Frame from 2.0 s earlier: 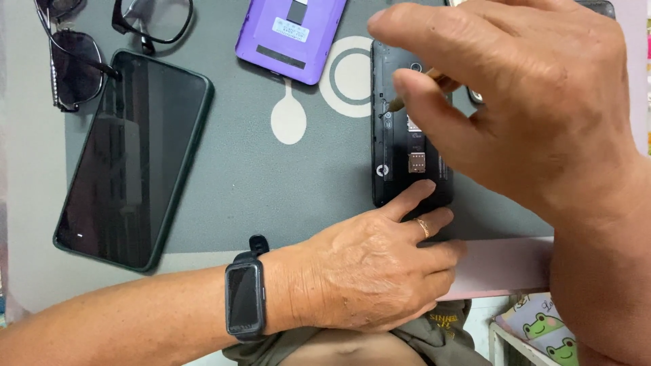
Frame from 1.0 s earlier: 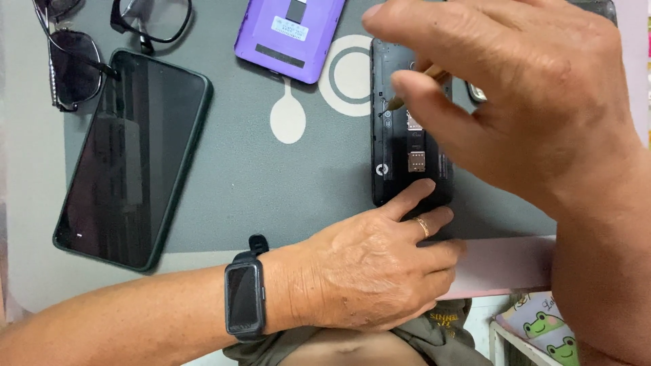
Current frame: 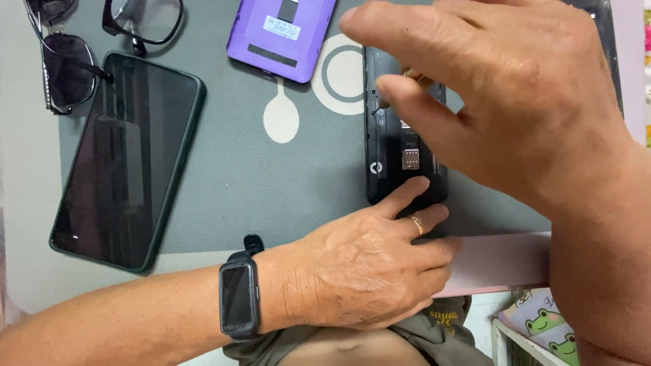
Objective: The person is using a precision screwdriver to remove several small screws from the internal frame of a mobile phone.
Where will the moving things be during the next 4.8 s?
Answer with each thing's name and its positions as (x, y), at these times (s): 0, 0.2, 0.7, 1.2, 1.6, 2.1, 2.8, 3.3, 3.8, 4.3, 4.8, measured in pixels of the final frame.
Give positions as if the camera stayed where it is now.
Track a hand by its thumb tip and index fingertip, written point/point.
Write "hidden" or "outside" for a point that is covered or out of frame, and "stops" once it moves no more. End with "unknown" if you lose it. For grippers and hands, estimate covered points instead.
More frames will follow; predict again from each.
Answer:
gold precision screwdriver: (413, 74) (404, 78) (400, 81) (408, 79) (414, 77) (410, 78) (417, 79) (418, 73) (432, 126) (427, 116) (422, 107)
left hand: (441, 286)/(431, 271) (442, 286)/(433, 271) (443, 284)/(432, 270) (444, 284)/(432, 270) (444, 285)/(434, 271) (443, 287)/(433, 270) (443, 283)/(435, 271) (443, 284)/(435, 272) (431, 272)/(425, 276) (429, 271)/(423, 275) (437, 276)/(429, 278)
right hand: (401, 52)/(362, 38) (406, 58)/(351, 42) (414, 63)/(344, 40) (395, 52)/(357, 44) (404, 62)/(370, 43) (404, 59)/(362, 46) (365, 53)/(371, 45) (397, 51)/(370, 38) (393, 112)/(367, 89) (369, 120)/(361, 116) (383, 90)/(377, 72)

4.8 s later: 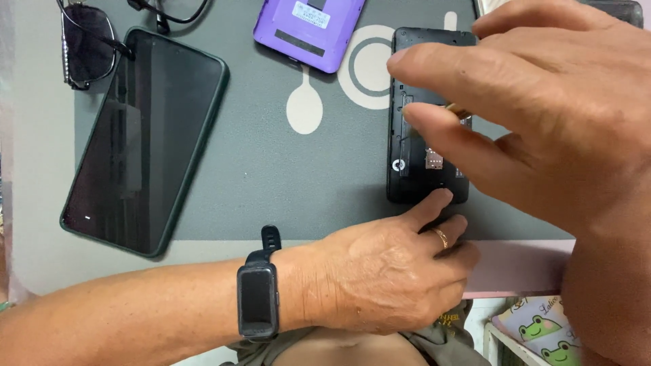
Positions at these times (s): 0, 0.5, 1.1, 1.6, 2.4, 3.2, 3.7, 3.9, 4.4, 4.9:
gold precision screwdriver: (454, 108) (495, 150) hidden hidden hidden hidden (472, 207) (484, 181) (481, 179) (485, 190)
left hand: (452, 280)/(442, 281) (455, 296)/(469, 273) (387, 222)/(384, 157) (387, 228)/(390, 172) (391, 230)/(394, 179) (392, 232)/(389, 184) (393, 233)/(388, 186) (391, 232)/(388, 187) (391, 231)/(389, 186) (415, 248)/(387, 181)
right hand: (413, 88)/(411, 69) (453, 111)/(440, 111) (487, 140)/(454, 148) (492, 140)/(459, 146) (476, 172)/(440, 154) (463, 186)/(420, 162) (470, 190)/(400, 157) (453, 171)/(437, 148) (461, 175)/(434, 149) (487, 182)/(441, 161)

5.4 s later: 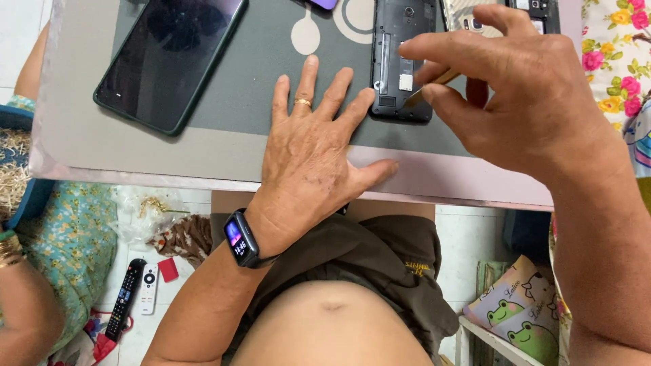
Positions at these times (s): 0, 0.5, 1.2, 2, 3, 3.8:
gold precision screwdriver: (444, 78) (439, 74) (442, 76) (458, 77) stops
right hand: (434, 77)/(412, 55) (418, 74)/(403, 41) (428, 70)/(404, 57) (454, 79)/(424, 39) (445, 71)/(424, 50) (444, 76)/(418, 43)

